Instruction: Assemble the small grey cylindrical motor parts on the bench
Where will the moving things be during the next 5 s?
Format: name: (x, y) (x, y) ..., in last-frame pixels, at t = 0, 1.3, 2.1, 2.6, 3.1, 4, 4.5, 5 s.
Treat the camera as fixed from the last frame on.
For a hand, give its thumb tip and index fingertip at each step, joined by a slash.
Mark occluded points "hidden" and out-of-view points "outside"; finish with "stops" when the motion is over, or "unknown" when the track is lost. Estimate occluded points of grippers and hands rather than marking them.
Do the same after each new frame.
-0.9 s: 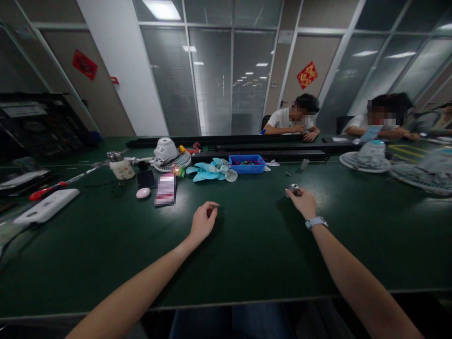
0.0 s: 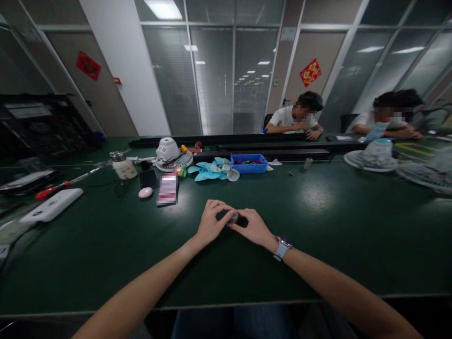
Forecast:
grey metal cylinder: (234, 217) hidden (299, 189) stops
left hand: (232, 211)/(233, 210) (219, 210)/(224, 209) stops

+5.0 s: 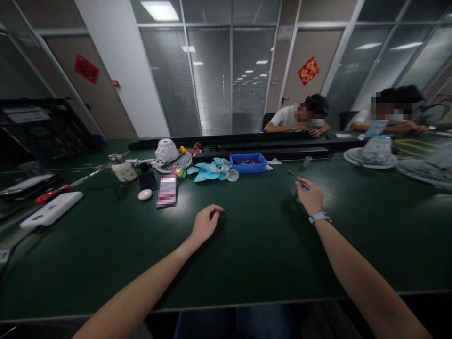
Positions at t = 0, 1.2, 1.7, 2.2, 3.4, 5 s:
left hand: (217, 213)/(223, 211) (217, 213)/(224, 212) (218, 213)/(223, 212) (218, 213)/(224, 212) (216, 213)/(222, 212) (209, 210)/(213, 213)

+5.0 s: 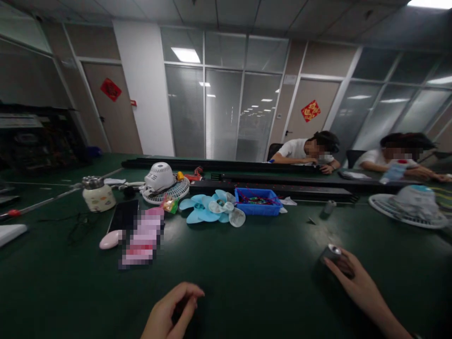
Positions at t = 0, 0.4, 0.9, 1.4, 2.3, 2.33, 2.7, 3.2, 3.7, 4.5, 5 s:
grey metal cylinder: (331, 255) (333, 256) (262, 295) (252, 308) (251, 306) (251, 306) (308, 260) (336, 253) (342, 263) stops
left hand: (199, 297)/(205, 298) (201, 298)/(208, 296) (222, 293)/(225, 280) (243, 308)/(249, 290) (229, 300)/(232, 292) (229, 300)/(232, 293) (219, 287)/(222, 279) (217, 286)/(220, 280) stops
right hand: (327, 262)/(331, 247) (326, 256)/(332, 251) (260, 307)/(259, 287) (246, 323)/(245, 298) (245, 326)/(245, 295) (245, 326)/(244, 295) (300, 265)/(303, 251) (326, 253)/(333, 247) (257, 325)/(249, 284) (295, 269)/(286, 258) (340, 248)/(337, 246)

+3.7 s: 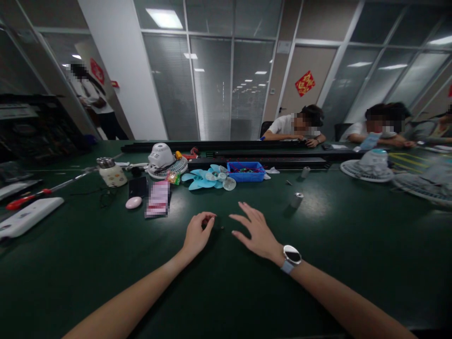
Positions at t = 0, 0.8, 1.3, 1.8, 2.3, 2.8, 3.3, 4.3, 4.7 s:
grey metal cylinder: (297, 200) (297, 200) (297, 200) (297, 200) (299, 199) (256, 205) (229, 230) stops
left hand: (213, 218)/(215, 217) (213, 218)/(216, 217) (213, 218)/(216, 217) (213, 219)/(216, 217) (214, 219)/(216, 217) (220, 221)/(220, 215) (229, 227)/(232, 224) (220, 222)/(220, 223) (221, 227)/(222, 227)
right hand: (238, 232)/(234, 215) (265, 206)/(260, 201) (300, 194)/(299, 194) (299, 193)/(300, 191) (293, 198)/(300, 192) (254, 210)/(257, 200) (230, 238)/(223, 219) (229, 239)/(224, 219) (229, 239)/(224, 223)

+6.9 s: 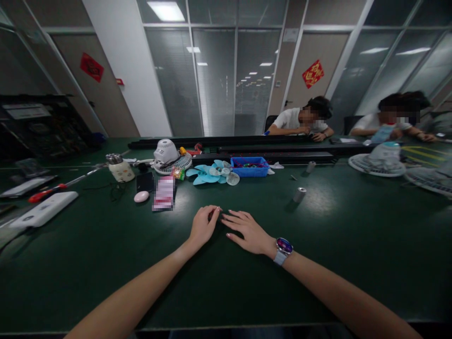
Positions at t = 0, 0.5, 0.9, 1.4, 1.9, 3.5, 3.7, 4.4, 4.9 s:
right hand: (230, 234)/(220, 221) (286, 191)/(283, 187) (302, 188)/(303, 186) stops

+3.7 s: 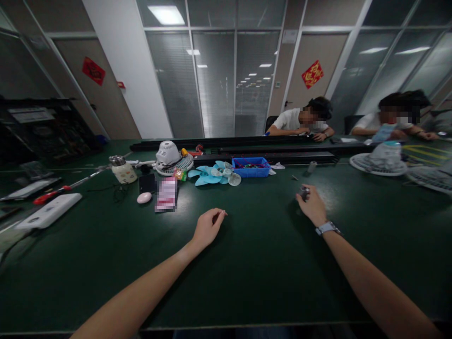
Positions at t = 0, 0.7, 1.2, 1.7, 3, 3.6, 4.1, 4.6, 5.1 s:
grey metal cylinder: (304, 193) (304, 192) (295, 192) (236, 226) (235, 227) (235, 228) (235, 228) (235, 228) (288, 190)
left hand: (224, 213)/(227, 216) (224, 213)/(227, 216) (224, 213)/(227, 216) (231, 218)/(232, 218) (229, 219)/(231, 218) (230, 222)/(233, 222) (229, 220)/(231, 222) (229, 219)/(232, 221) (227, 217)/(231, 218)
right hand: (298, 195)/(304, 186) (298, 195)/(304, 186) (287, 194)/(296, 187) (233, 236)/(235, 224) (233, 238)/(235, 220) (234, 237)/(235, 224) (234, 238)/(233, 224) (233, 238)/(233, 226) (283, 194)/(288, 188)

